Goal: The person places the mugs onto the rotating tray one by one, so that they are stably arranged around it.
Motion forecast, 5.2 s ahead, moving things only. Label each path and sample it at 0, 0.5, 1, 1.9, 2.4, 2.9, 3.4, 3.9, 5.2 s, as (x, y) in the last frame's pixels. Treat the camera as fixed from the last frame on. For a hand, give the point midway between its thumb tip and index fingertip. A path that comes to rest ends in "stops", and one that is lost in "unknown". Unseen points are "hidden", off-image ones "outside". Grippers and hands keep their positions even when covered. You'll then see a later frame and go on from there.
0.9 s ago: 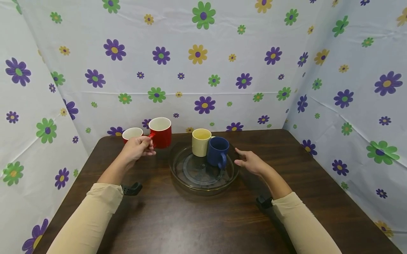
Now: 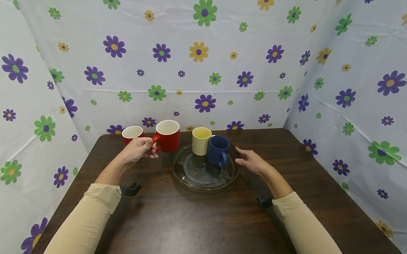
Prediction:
red mug with white interior: (168, 135) (172, 138) (176, 142) (185, 146) (191, 149) (198, 153) (202, 158) (207, 162) (211, 163)
left hand: (154, 147) (154, 148) (157, 151) (164, 153) (170, 155) (178, 158) (183, 163) (188, 166) (193, 167)

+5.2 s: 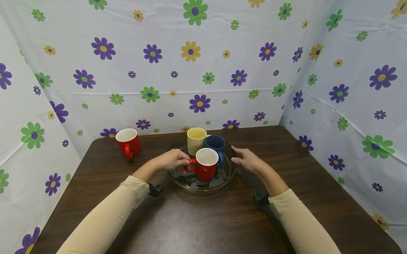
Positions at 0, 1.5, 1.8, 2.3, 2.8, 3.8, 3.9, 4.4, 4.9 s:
left hand: (189, 169) (191, 170) (192, 171) (182, 154) (168, 151) stops

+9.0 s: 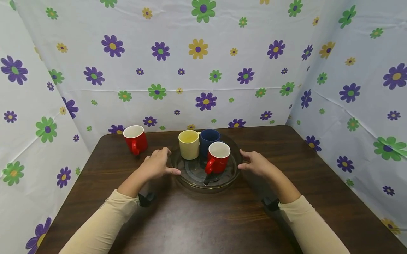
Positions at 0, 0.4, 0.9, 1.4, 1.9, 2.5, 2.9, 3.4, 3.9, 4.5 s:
red mug with white interior: (218, 157) (218, 156) (218, 154) (218, 155) (218, 153) (217, 151) (216, 150) stops
left hand: (173, 164) (172, 161) (172, 159) (173, 160) (174, 163) (174, 169) (172, 169) (171, 170) (153, 161) (126, 150)
right hand: (239, 159) (239, 157) (238, 152) (238, 151) (240, 154) (242, 157) (241, 159) (239, 157) stops

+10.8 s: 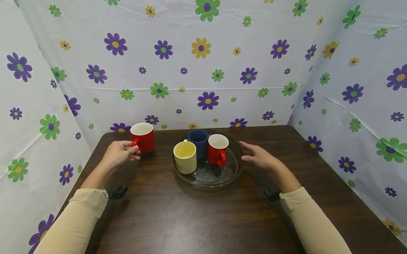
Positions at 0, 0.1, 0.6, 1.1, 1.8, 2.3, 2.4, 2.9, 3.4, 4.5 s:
red mug with white interior: (142, 137) (142, 137) (143, 137) (144, 136) (148, 135) (151, 135) (152, 135) (159, 136) (171, 139) (197, 148)
left hand: (136, 147) (136, 147) (136, 148) (135, 148) (138, 148) (139, 148) (140, 149) (145, 151) (154, 153) (178, 162)

